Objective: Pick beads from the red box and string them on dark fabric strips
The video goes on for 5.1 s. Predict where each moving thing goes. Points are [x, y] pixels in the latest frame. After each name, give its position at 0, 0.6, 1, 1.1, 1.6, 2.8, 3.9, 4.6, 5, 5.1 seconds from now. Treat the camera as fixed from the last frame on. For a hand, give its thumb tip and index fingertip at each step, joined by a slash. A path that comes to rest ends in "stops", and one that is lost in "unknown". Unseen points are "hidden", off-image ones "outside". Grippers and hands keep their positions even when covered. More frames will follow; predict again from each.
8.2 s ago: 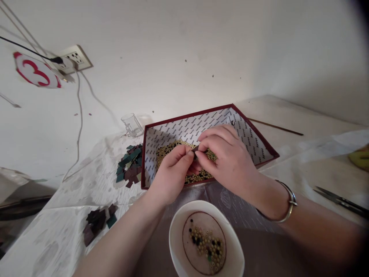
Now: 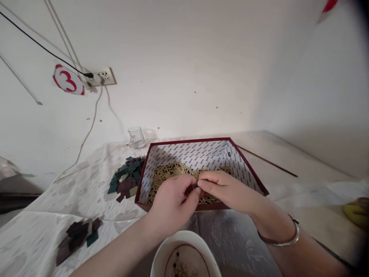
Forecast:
folded dark brown strip: [195, 185] [194, 181] [194, 183] [194, 182] [193, 177] [196, 181] [188, 190] [190, 187] [187, 185] [185, 186]
left hand: [197, 188]/[196, 197] [191, 186]/[189, 194] [188, 188]/[186, 194] [188, 187]/[186, 192] [187, 185]/[183, 188] [180, 179]/[178, 177] [179, 183]/[180, 181] [180, 185]/[180, 189] stops
right hand: [198, 183]/[206, 195] [196, 183]/[203, 194] [196, 179]/[203, 192] [196, 179]/[203, 191] [196, 174]/[201, 184] [200, 177]/[204, 188] [187, 184]/[190, 198] [188, 185]/[194, 201] [187, 182]/[190, 198] [187, 182]/[190, 197]

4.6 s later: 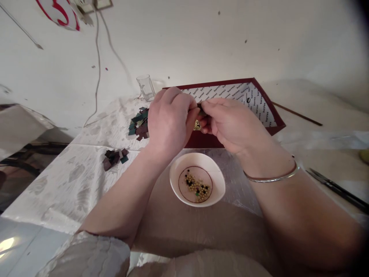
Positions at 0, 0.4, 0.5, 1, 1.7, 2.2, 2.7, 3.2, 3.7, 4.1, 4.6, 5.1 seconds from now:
folded dark brown strip: [201, 109] [199, 105] [197, 105] [202, 99] [219, 81] [224, 78] [217, 81] [203, 94] [202, 97] [201, 98] [200, 99] [206, 93]
left hand: [192, 109]/[191, 112] [192, 106]/[190, 111] [190, 105]/[189, 109] [182, 103]/[184, 108] [187, 130]/[183, 129] [186, 127]/[183, 126] [210, 91]/[222, 78] [197, 102]/[206, 85] [197, 98]/[195, 96] [190, 98]/[192, 102] [187, 97]/[191, 99] [194, 104]/[200, 105]
right hand: [200, 106]/[205, 117] [199, 101]/[202, 115] [200, 101]/[201, 115] [206, 94]/[205, 108] [227, 74]/[220, 91] [233, 70]/[224, 87] [223, 74]/[217, 96] [206, 93]/[207, 114] [206, 93]/[204, 114] [205, 94]/[205, 117] [206, 95]/[206, 117] [216, 87]/[215, 109]

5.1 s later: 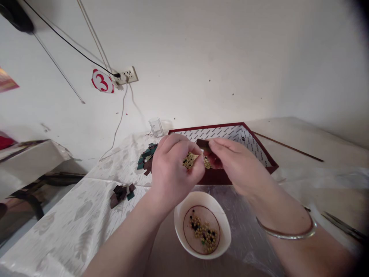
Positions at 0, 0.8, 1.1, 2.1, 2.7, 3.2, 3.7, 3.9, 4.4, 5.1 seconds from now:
folded dark brown strip: [204, 145] [223, 132] [219, 133] [201, 145] [199, 147] [199, 149] [199, 149] [199, 149] [198, 151] [204, 145]
left hand: [195, 154]/[199, 155] [194, 165]/[189, 164] [188, 164]/[188, 163] [199, 153]/[202, 149] [199, 153]/[200, 151] [195, 150]/[195, 154] [194, 150]/[195, 151] [194, 151]/[195, 151] [191, 149]/[192, 151] [192, 174]/[197, 176]
right hand: [210, 141]/[212, 156] [229, 130]/[226, 138] [224, 130]/[223, 141] [205, 144]/[208, 159] [202, 146]/[205, 159] [202, 148]/[204, 160] [201, 148]/[204, 161] [201, 149]/[203, 161] [200, 150]/[202, 161] [209, 142]/[206, 152]

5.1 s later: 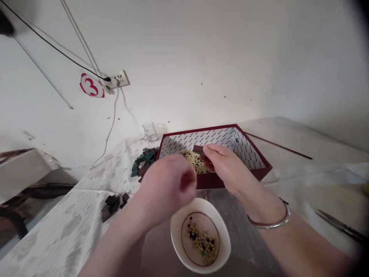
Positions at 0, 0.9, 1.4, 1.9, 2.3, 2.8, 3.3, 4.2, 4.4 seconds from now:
left hand: [188, 182]/[193, 185] [184, 173]/[181, 170] [184, 162]/[181, 164] [195, 157]/[202, 140] [192, 156]/[192, 134] [189, 155]/[190, 154] [187, 155]/[189, 155] [185, 168]/[182, 170] [185, 176]/[182, 172]
right hand: [204, 148]/[202, 157] [202, 150]/[201, 159] [202, 150]/[201, 160] [198, 153]/[196, 160] [196, 152]/[196, 164] [196, 154]/[198, 166] [197, 154]/[199, 167] [207, 145]/[204, 152] [206, 146]/[204, 154]

